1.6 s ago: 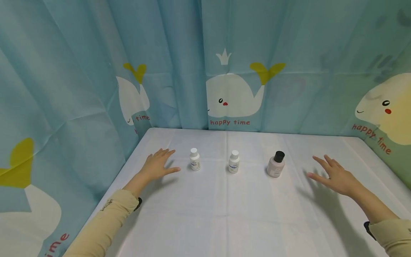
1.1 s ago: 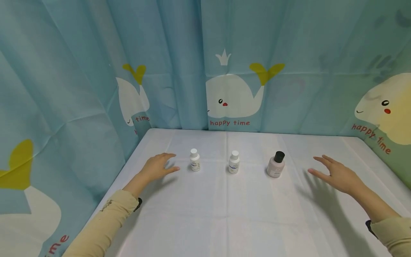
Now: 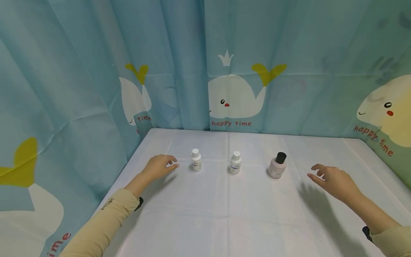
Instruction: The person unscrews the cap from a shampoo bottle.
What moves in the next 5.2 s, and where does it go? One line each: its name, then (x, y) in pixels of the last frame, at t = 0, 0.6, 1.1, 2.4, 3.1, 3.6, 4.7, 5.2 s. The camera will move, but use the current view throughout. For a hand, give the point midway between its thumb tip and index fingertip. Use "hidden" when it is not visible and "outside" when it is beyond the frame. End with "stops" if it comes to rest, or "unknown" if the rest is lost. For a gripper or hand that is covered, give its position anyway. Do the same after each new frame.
left hand: (176, 165) (174, 160) (177, 161) (191, 152) (195, 148) (197, 148) (199, 151) (199, 152)
right hand: (311, 176) (296, 183) (280, 189) (238, 189) (214, 181) (209, 165) (196, 159) (195, 159)

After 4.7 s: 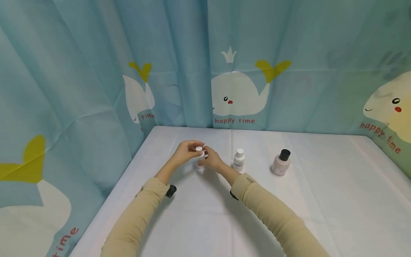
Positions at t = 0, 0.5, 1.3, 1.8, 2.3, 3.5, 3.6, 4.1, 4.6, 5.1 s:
small white shampoo bottle: (200, 161) (201, 160) (201, 164) (205, 168) (212, 168) (238, 179) (238, 179) (241, 183) (249, 176) (249, 167)
white bottle cap: (199, 150) (199, 150) (200, 152) (205, 155) (212, 156) (234, 166) (235, 166) (237, 165) (246, 156) (243, 148)
left hand: (203, 149) (202, 150) (203, 151) (208, 154) (216, 157) (238, 167) (239, 167) (240, 164) (250, 156) (248, 148)
right hand: (199, 157) (198, 157) (199, 160) (202, 165) (210, 166) (235, 177) (236, 178) (238, 183) (246, 176) (245, 166)

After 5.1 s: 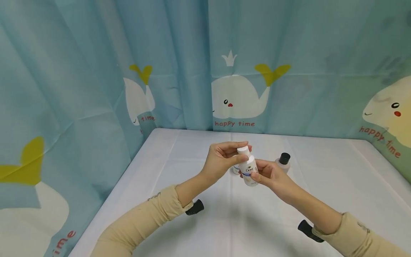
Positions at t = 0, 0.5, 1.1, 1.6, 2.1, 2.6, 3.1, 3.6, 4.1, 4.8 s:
left hand: (248, 151) (244, 150) (239, 138) (243, 148) (242, 150) (245, 151) (248, 148) (241, 140) (246, 150) (243, 154)

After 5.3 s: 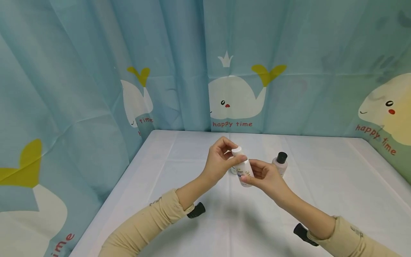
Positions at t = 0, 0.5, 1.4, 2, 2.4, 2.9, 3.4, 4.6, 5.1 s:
left hand: (242, 152) (237, 144) (239, 154) (240, 149) (236, 143) (239, 152) (242, 153) (237, 153) (237, 155)

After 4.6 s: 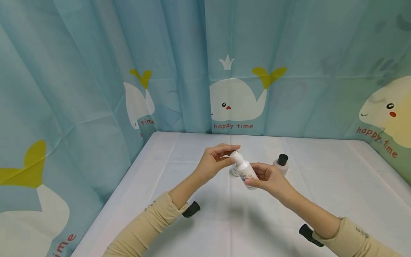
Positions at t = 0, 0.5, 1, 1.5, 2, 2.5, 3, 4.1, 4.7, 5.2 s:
white bottle cap: (236, 157) (235, 158) (237, 158) (235, 158) (235, 159) (236, 158) (236, 159) (234, 158) (231, 160) (224, 164)
left hand: (238, 154) (237, 156) (236, 154) (238, 156) (236, 158) (236, 150) (236, 158) (234, 157) (233, 160) (228, 165)

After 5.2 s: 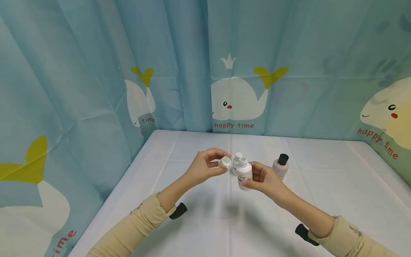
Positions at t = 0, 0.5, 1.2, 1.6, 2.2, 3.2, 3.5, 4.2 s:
small white shampoo bottle: (245, 176) (243, 175) (235, 178) (229, 177) (220, 175) (205, 171) (203, 167) (204, 164)
white bottle cap: (225, 163) (219, 168) (207, 183) (205, 191) (202, 195) (200, 197) stops
left hand: (229, 164) (223, 171) (210, 186) (208, 195) (205, 199) (201, 200) stops
right hand: (241, 176) (239, 175) (232, 178) (227, 177) (218, 175) (203, 171) (201, 167) (202, 165)

